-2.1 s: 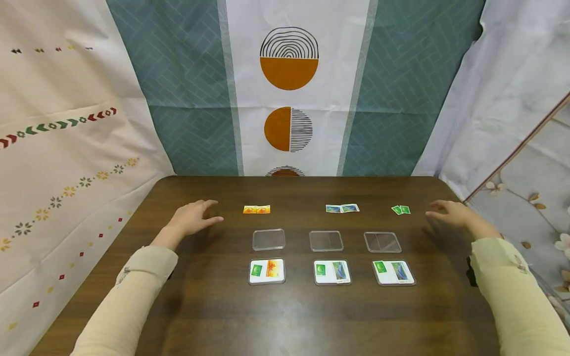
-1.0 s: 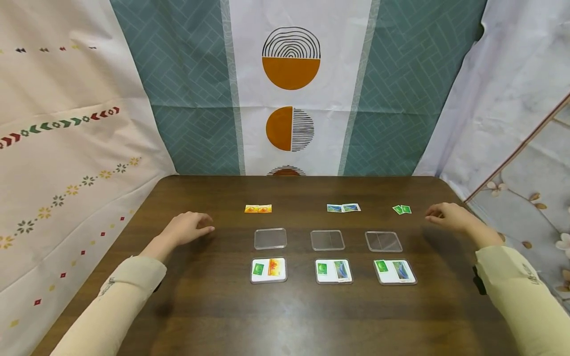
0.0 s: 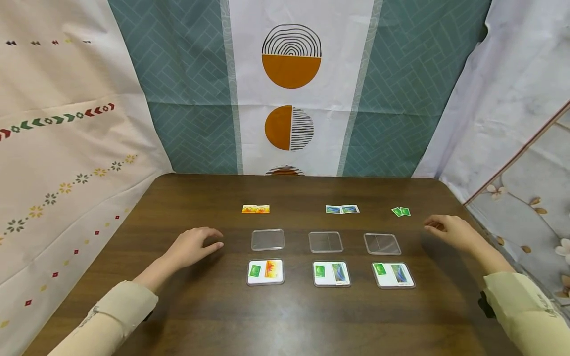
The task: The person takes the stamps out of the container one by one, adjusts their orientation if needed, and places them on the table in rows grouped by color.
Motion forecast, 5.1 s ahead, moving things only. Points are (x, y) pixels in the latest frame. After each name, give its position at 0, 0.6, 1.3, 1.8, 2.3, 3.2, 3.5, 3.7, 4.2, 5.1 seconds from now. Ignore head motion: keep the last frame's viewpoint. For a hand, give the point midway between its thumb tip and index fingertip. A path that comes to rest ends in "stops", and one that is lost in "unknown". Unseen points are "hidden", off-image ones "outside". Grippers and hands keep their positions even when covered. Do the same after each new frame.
left hand: (218, 242) (235, 259) (238, 267) (241, 273) (245, 274) stops
right hand: (423, 227) (410, 232) (379, 235) (357, 241) (336, 249) (314, 259) (305, 262) (299, 264) (288, 269) (265, 270)

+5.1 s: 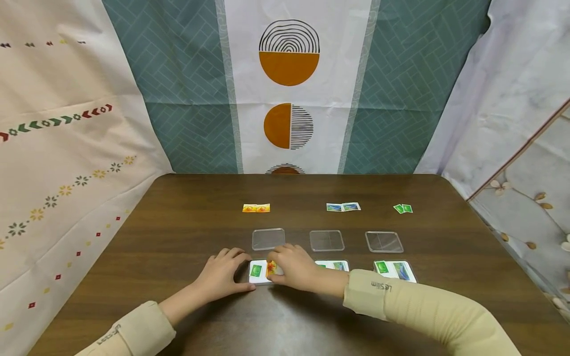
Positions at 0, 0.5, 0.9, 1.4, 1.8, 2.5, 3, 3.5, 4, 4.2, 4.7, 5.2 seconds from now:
green postage stamp: (256, 270) (256, 270) (256, 270) (256, 270) (256, 270) (257, 268) (256, 270) (257, 269) (262, 264) (265, 267) (274, 271) (289, 271)
right hand: (265, 270) (255, 269) (254, 271) (252, 273) (252, 272) (253, 271) (254, 272) (254, 270) (259, 264) (262, 267) (272, 271) (287, 271)

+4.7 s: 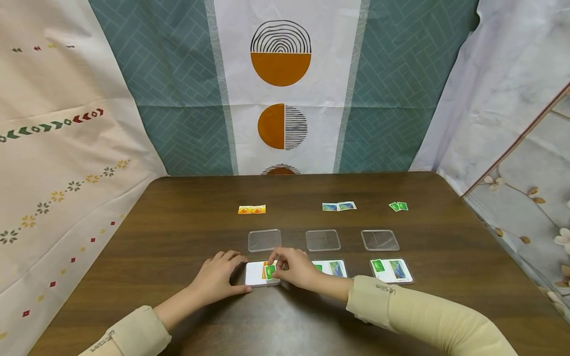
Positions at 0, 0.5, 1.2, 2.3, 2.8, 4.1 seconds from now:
green postage stamp: (270, 272) (285, 271) (308, 255) (355, 214) (377, 205) (390, 207)
right hand: (267, 273) (282, 272) (306, 256) (354, 213) (377, 204) (392, 206)

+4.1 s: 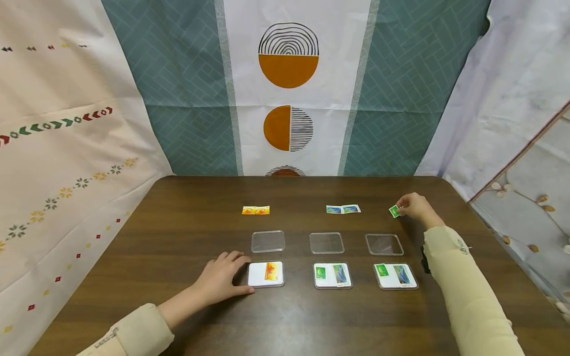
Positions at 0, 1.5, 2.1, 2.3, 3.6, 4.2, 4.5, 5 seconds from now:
right hand: (397, 210) (400, 209) (401, 211) (399, 210) (358, 224) (332, 240) (318, 247) (291, 263)

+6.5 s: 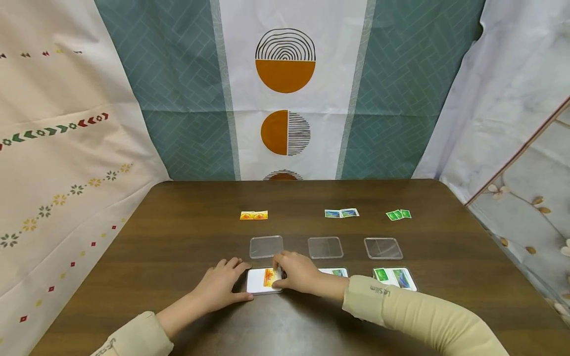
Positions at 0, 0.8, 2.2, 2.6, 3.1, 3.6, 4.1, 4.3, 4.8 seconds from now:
orange and yellow postage stamp: (270, 278) (270, 278) (268, 281) (267, 280) (268, 280) (275, 277) (276, 266) (279, 261) (285, 245)
right hand: (272, 279) (272, 279) (270, 276) (269, 276) (271, 280) (275, 276) (277, 266) (280, 261) (288, 247)

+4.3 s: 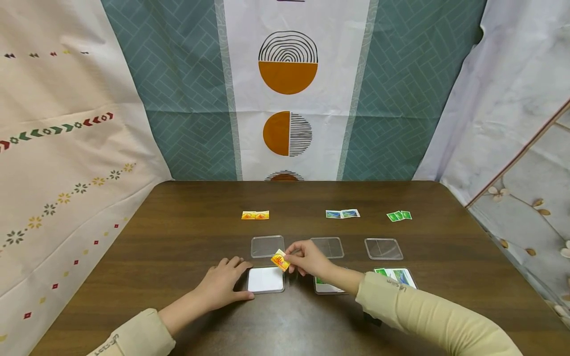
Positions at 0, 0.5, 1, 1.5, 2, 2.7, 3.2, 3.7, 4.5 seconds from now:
orange and yellow postage stamp: (281, 260) (286, 245) (287, 233) (287, 221) (282, 213) (276, 209) (275, 213) stops
right hand: (281, 260) (289, 246) (291, 233) (289, 217) (282, 208) (277, 205) (276, 209) (278, 206) (281, 208)

